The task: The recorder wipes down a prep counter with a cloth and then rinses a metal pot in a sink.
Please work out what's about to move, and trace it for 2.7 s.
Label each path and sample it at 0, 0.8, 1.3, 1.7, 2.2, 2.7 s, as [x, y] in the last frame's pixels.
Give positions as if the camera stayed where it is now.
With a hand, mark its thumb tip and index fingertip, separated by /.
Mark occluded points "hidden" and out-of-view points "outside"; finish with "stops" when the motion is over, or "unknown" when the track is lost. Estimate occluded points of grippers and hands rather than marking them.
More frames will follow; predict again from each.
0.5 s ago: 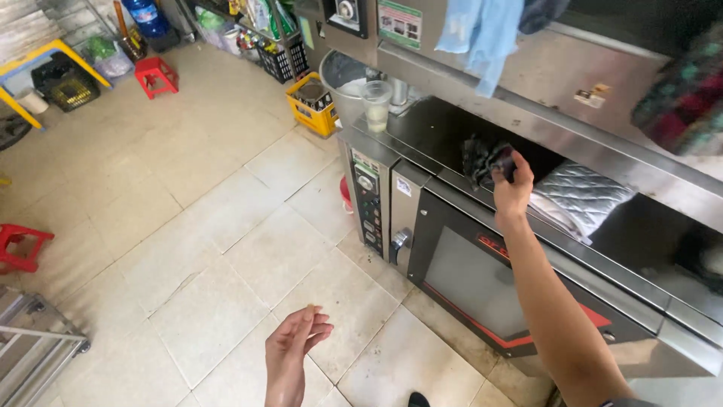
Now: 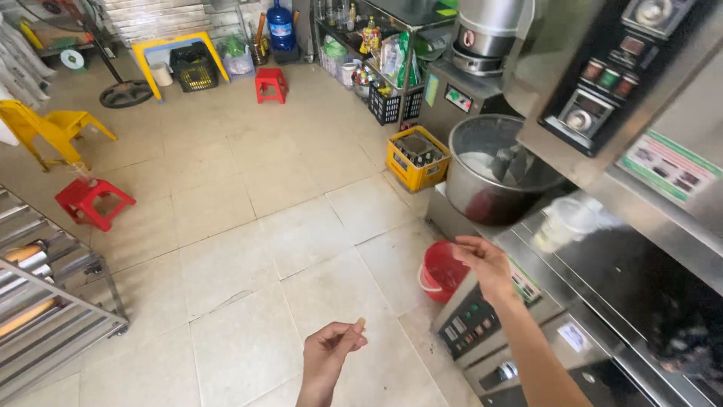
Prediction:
left hand: [361, 325]/[365, 330] [211, 131]/[210, 130] [232, 68]/[235, 77] [290, 15]/[290, 19] outside outside
right hand: [463, 251]/[462, 241] [310, 88]/[319, 98] [309, 23]/[316, 32] [366, 8]/[366, 16] outside outside

